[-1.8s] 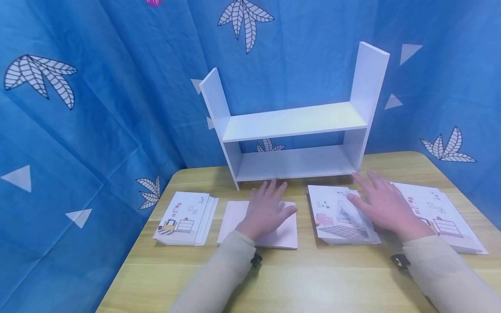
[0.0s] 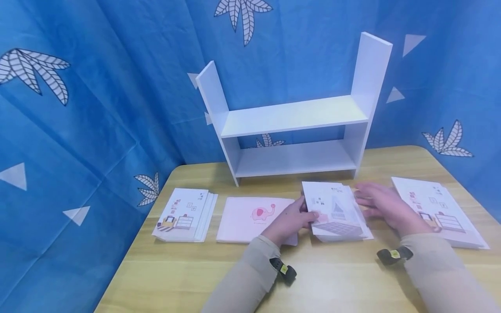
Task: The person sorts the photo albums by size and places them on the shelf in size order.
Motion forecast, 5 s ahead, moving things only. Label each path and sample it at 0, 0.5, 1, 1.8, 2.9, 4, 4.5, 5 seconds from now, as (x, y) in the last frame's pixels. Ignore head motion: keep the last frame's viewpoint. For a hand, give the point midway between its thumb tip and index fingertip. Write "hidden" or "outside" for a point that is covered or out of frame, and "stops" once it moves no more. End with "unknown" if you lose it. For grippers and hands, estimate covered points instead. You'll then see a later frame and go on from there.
stack of white albums with tower drawing: (335, 210) (334, 207) (336, 202) (309, 188) (255, 161) (249, 156) stops
left hand: (317, 207) (313, 202) (313, 199) (288, 180) (245, 173) (235, 166) stops
right hand: (356, 186) (356, 184) (349, 181) (323, 174) (271, 159) (266, 152) (265, 154) (264, 160)

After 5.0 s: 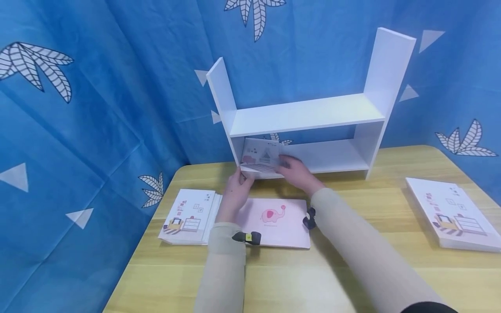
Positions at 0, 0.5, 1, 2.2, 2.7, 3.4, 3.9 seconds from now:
stack of pink elephant albums: (271, 223) (271, 223) (271, 223) (282, 216) (293, 205) (311, 168) (312, 136)
left hand: (246, 168) (238, 182) (236, 193) (246, 199) (253, 190) (262, 166) (271, 142)
right hand: (273, 160) (291, 171) (306, 192) (303, 199) (314, 186) (344, 153) (348, 120)

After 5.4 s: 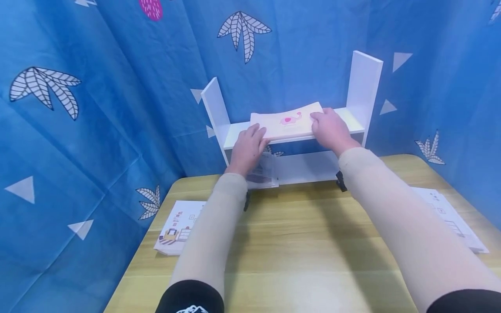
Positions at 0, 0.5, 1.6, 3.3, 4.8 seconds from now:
stack of white albums with truck drawing: (446, 218) (446, 218) (446, 218) (446, 218) (424, 214)
left hand: (265, 133) (263, 133) (260, 135) (265, 175) (273, 194)
right hand: (310, 115) (309, 117) (316, 114) (384, 170) (420, 202)

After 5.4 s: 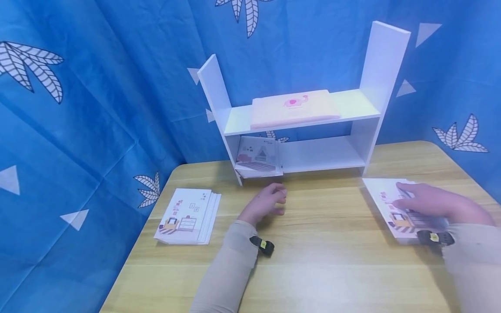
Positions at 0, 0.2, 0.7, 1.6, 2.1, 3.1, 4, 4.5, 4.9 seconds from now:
stack of white albums with truck drawing: (405, 210) (393, 211) (363, 210) (318, 209) (315, 209) (315, 206) (309, 201) (306, 192) (303, 185)
left hand: (283, 190) (284, 191) (288, 193) (290, 196) (293, 196) (293, 195) (291, 188) (286, 180) (279, 174)
right hand: (394, 193) (384, 194) (354, 196) (309, 195) (308, 195) (335, 177) (331, 176) (326, 172) (318, 174)

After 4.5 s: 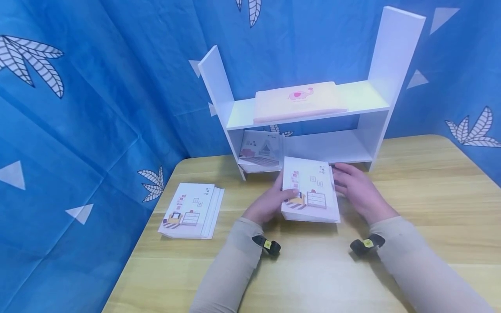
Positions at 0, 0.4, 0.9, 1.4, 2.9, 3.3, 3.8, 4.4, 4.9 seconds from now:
stack of white albums with truck drawing: (310, 189) (306, 181) (305, 162) (296, 151) stops
left hand: (290, 176) (283, 170) (281, 161) (277, 162) stops
right hand: (331, 167) (323, 169) (321, 159) (314, 143) (309, 145) (320, 150) (317, 158) (306, 158) (313, 158)

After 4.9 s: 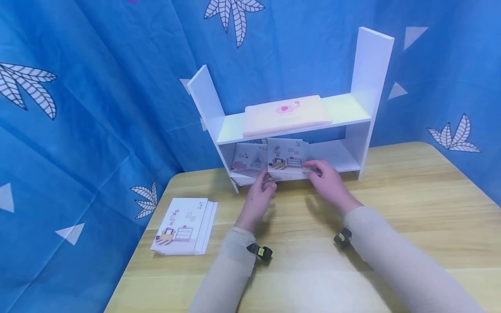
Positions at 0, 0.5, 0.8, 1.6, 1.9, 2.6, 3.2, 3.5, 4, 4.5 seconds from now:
stack of white albums with truck drawing: (184, 226) (184, 226) (184, 226) (188, 224) (188, 225) (230, 219) (293, 218) (312, 212) (316, 211) (321, 211)
left hand: (267, 175) (266, 176) (244, 176) (193, 207) (189, 210) (222, 200) (284, 194) (296, 190) (294, 199) (298, 203)
right hand: (302, 168) (316, 185) (319, 188) (319, 190) (320, 190) (316, 191) (301, 202) (317, 192) (335, 180) (339, 179)

